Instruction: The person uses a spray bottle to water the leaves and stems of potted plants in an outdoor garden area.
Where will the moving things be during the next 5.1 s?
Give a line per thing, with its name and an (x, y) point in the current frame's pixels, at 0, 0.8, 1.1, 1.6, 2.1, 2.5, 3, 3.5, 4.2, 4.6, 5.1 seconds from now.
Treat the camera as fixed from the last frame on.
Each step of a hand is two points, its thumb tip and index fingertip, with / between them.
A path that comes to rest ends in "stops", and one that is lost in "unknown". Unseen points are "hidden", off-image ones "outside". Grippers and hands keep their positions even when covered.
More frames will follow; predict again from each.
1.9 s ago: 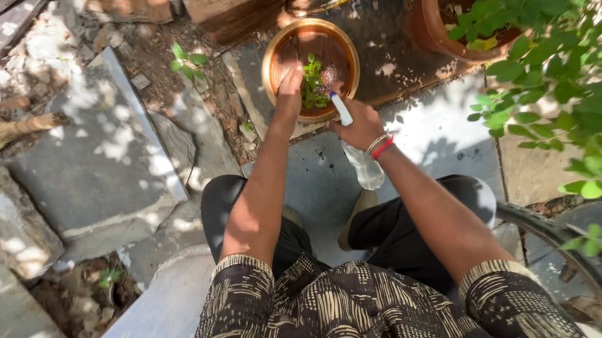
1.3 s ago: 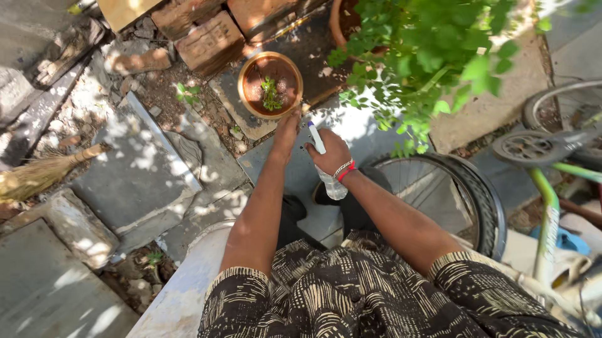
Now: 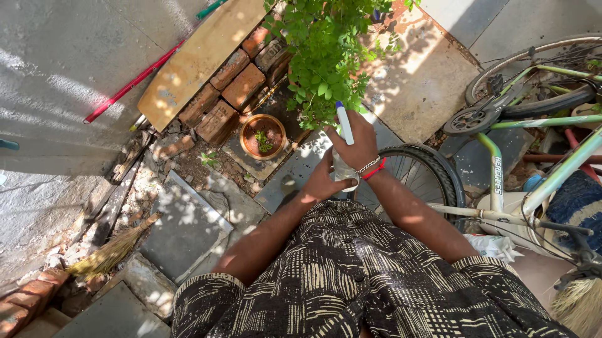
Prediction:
clear spray bottle with white and blue nozzle: (346, 155) (331, 167) (331, 166) (342, 163) (361, 155) (363, 151) (353, 146) (340, 144) (337, 143) (335, 142) (336, 135)
left hand: (352, 182)/(339, 144) (341, 186)/(333, 163) (339, 186)/(331, 162) (351, 181)/(346, 158) (373, 171)/(360, 150) (379, 166)/(360, 144) (372, 161)/(353, 140) (358, 159)/(335, 137) (350, 161)/(336, 135) (348, 161)/(337, 133) (348, 155)/(338, 129)
right hand: (326, 128)/(338, 119) (318, 160)/(330, 142) (319, 160)/(330, 152) (330, 155)/(341, 144) (348, 148)/(358, 135) (350, 149)/(359, 131) (339, 143)/(346, 124) (324, 141)/(333, 122) (319, 138)/(332, 110) (317, 134)/(332, 109) (316, 127)/(335, 97)

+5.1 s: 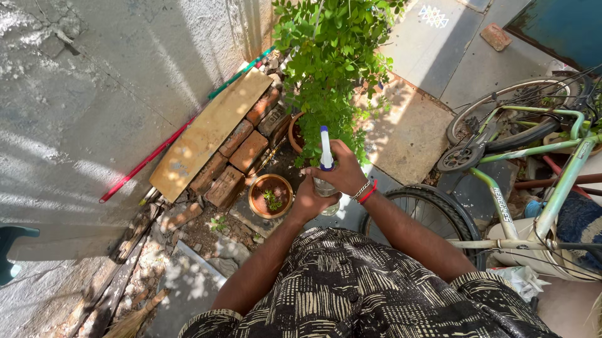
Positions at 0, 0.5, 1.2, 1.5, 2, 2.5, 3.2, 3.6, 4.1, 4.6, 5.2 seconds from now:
clear spray bottle with white and blue nozzle: (325, 178) (324, 175) (323, 162) (310, 148) (289, 126) (294, 124) (328, 133) (340, 134) (351, 134) (353, 124) (350, 81)
left hand: (339, 195)/(327, 175) (335, 194)/(329, 173) (334, 184)/(324, 156) (321, 173)/(321, 156) (299, 147)/(294, 120) (303, 147)/(302, 127) (338, 159)/(327, 126) (351, 160)/(332, 133) (365, 161)/(341, 131) (371, 150)/(342, 130) (367, 107)/(333, 84)
right hand: (307, 173)/(319, 147) (305, 168)/(321, 142) (304, 155)/(321, 137) (292, 136)/(308, 115) (272, 104)/(292, 98) (279, 100)/(299, 94) (320, 115)/(331, 104) (331, 117)/(341, 114) (340, 115)/(347, 110) (339, 102)/(347, 101) (330, 56)/(337, 54)

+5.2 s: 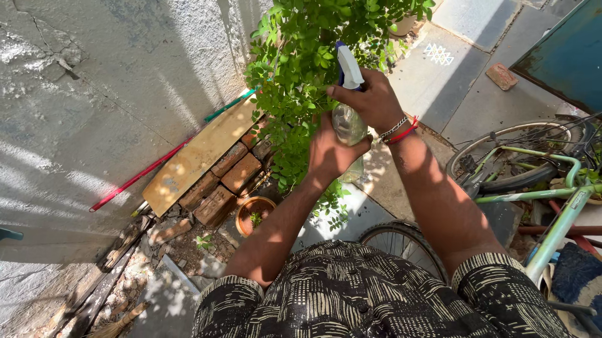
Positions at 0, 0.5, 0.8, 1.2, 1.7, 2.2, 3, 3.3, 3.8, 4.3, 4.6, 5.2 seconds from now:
clear spray bottle with white and blue nozzle: (350, 115) (334, 108) (306, 129) (275, 137) (304, 129) (360, 124) (419, 60) (411, 45) outside outside outside outside
left hand: (366, 141)/(335, 116) (354, 132)/(329, 104) (322, 154)/(309, 121) (288, 155)/(272, 121) (320, 158)/(305, 125) (379, 151)/(349, 113) (445, 81)/(396, 53) (434, 68)/(384, 45) (439, 29)/outside outside outside outside
right hand: (330, 93)/(338, 90) (313, 81)/(327, 87) (291, 102)/(302, 92) (256, 108)/(278, 109) (293, 100)/(302, 92) (359, 94)/(350, 85) (421, 36)/(395, 22) (412, 17)/(394, 10) outside outside outside outside

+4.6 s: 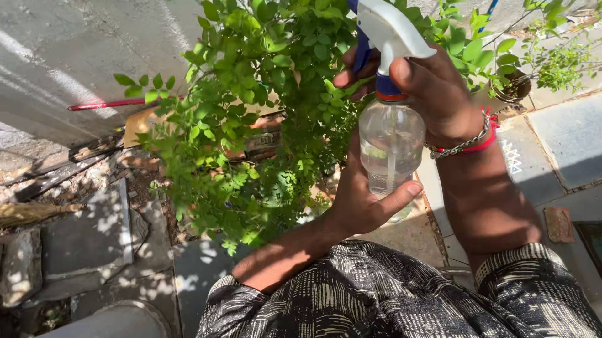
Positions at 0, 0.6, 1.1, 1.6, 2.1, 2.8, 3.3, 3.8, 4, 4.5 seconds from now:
clear spray bottle with white and blue nozzle: (390, 125) (413, 143) (429, 167) (446, 183) (479, 199) (434, 218) (392, 234) (369, 239) stops
left hand: (416, 188)/(383, 125) (425, 210)/(398, 136) (429, 225)/(413, 155) (450, 237)/(436, 173) (491, 246)/(458, 187) (453, 255)/(414, 209) (412, 256)/(380, 221) (393, 261)/(362, 223) (386, 259)/(358, 224) (383, 261)/(359, 225)
right hand: (402, 65)/(363, 42) (436, 103)/(404, 83) (454, 129)/(428, 108) (470, 156)/(445, 137) (502, 181)/(468, 160) (441, 219)/(430, 197) (396, 238)/(385, 211) (369, 244)/(353, 208) (360, 237)/(352, 212) (363, 240)/(354, 217)

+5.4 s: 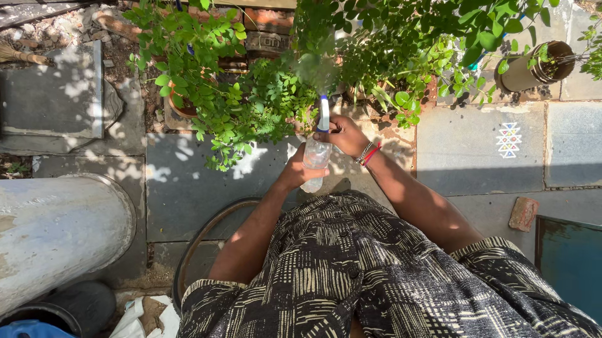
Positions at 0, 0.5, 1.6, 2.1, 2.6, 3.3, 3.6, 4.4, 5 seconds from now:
clear spray bottle with white and blue nozzle: (317, 150) (310, 158) (291, 184) (289, 193) (285, 196) (290, 188) (308, 180) (356, 144) (373, 124)
left hand: (327, 172)/(317, 143) (321, 179)/(311, 155) (303, 202)/(288, 179) (300, 212)/(288, 189) (297, 214)/(282, 192) (300, 207)/(286, 184) (318, 199)/(307, 174) (361, 166)/(347, 141) (386, 145)/(371, 118)
right hand: (314, 138)/(317, 132) (305, 145)/(307, 137) (283, 177)/(285, 159) (282, 186)/(280, 170) (278, 190)/(277, 173) (283, 182)/(279, 172) (305, 171)/(304, 153) (359, 133)/(357, 116) (369, 111)/(367, 101)

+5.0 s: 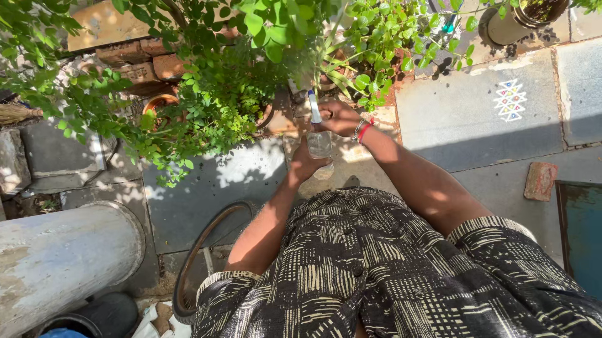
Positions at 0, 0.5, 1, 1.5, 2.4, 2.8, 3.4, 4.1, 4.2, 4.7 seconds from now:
clear spray bottle with white and blue nozzle: (319, 140) (323, 135) (330, 127) (339, 125) (356, 114) (361, 110) (368, 99) (366, 69) (363, 65) (357, 65)
left hand: (332, 161)/(317, 133) (335, 154)/(329, 140) (346, 142)/(327, 119) (355, 140)/(326, 118) (377, 118)/(344, 105) (388, 119)/(362, 97) (295, 89)/(272, 77) (258, 97)/(237, 91) (258, 100)/(238, 96) (214, 123)/(209, 101)
right hand: (311, 128)/(312, 116) (311, 126)/(310, 105) (323, 122)/(329, 106) (332, 119)/(323, 96) (326, 104)/(327, 92) (344, 109)/(334, 90) (349, 94)/(346, 81) (338, 74)/(323, 50) (335, 71)/(324, 49) (333, 74)/(313, 51)

